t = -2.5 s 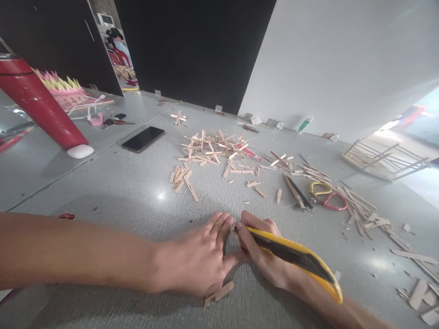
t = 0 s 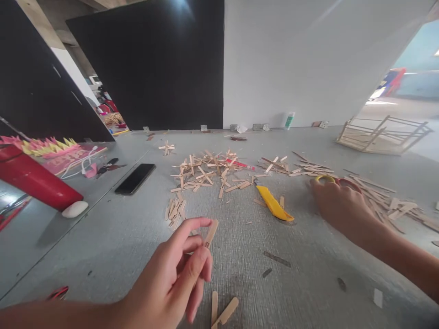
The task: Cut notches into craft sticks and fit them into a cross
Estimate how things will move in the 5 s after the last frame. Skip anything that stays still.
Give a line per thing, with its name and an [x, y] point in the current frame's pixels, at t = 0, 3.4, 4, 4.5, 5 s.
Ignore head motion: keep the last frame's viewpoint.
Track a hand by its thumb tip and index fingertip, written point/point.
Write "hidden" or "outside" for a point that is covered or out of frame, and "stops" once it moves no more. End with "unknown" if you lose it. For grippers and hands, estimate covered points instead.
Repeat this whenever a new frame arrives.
left hand: [206, 242]/[210, 230] [212, 253]/[215, 223] [214, 272]/[221, 230] [210, 271]/[217, 227] [212, 265]/[216, 222]

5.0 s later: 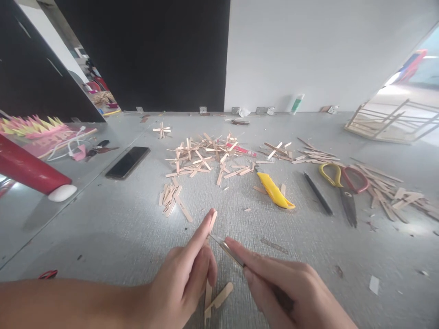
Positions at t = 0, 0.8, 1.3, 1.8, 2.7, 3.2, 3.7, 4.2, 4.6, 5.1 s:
marked wooden craft stick: [211, 228] [209, 229] [213, 239] [224, 245] [219, 253] stops
slim brass-colored craft knife: [244, 264] [235, 252] [247, 256] [253, 238] [233, 258] [234, 256] [236, 257] [239, 260] [236, 259] [232, 263]
left hand: [207, 253]/[213, 209] [218, 243]/[211, 214] [209, 258]/[218, 222] [218, 241]/[211, 267] [216, 246]/[206, 274] [217, 245]/[205, 272] [215, 252]/[197, 273] [216, 248]/[203, 275] [216, 250]/[200, 270] [211, 254]/[197, 273]
right hand: [247, 269]/[221, 244] [248, 271]/[220, 240] [254, 261]/[222, 251] [299, 267]/[249, 236] [260, 264]/[235, 245] [264, 261]/[236, 243] [269, 268]/[245, 249] [270, 266]/[255, 268] [264, 264]/[257, 275] [265, 281]/[255, 289]

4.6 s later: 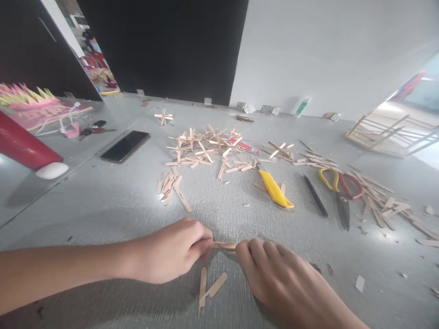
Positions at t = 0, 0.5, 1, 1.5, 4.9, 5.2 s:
marked wooden craft stick: [222, 245] [220, 246] [220, 244] [218, 241] [225, 278] [204, 263]
slim brass-colored craft knife: [233, 251] [228, 255] [230, 248] [226, 245] [259, 295] [274, 288]
left hand: [214, 242]/[197, 260] [209, 245]/[194, 263] [209, 244]/[194, 262] [210, 241]/[196, 259] [261, 323]/[226, 293] [235, 277]/[211, 263]
right hand: [259, 258]/[252, 268] [259, 273]/[249, 281] [260, 253]/[249, 260] [257, 250]/[246, 256] [267, 294]/[277, 313] [295, 287]/[306, 316]

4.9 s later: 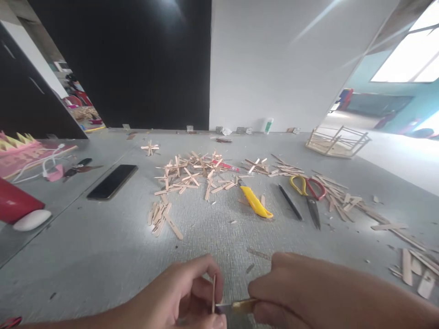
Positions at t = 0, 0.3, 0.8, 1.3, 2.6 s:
marked wooden craft stick: [213, 295] [196, 287] [212, 259] [212, 265] [214, 268]
slim brass-colored craft knife: [245, 305] [261, 298] [273, 247] [269, 243] [273, 245]
left hand: [244, 328]/[216, 311] [223, 293]/[203, 286] [213, 251]/[212, 260] [219, 286]/[217, 245] [222, 295]/[221, 275]
right hand: [249, 302]/[262, 320] [276, 292]/[290, 319] [276, 250]/[271, 256] [279, 251]/[273, 250] [274, 253]/[272, 247]

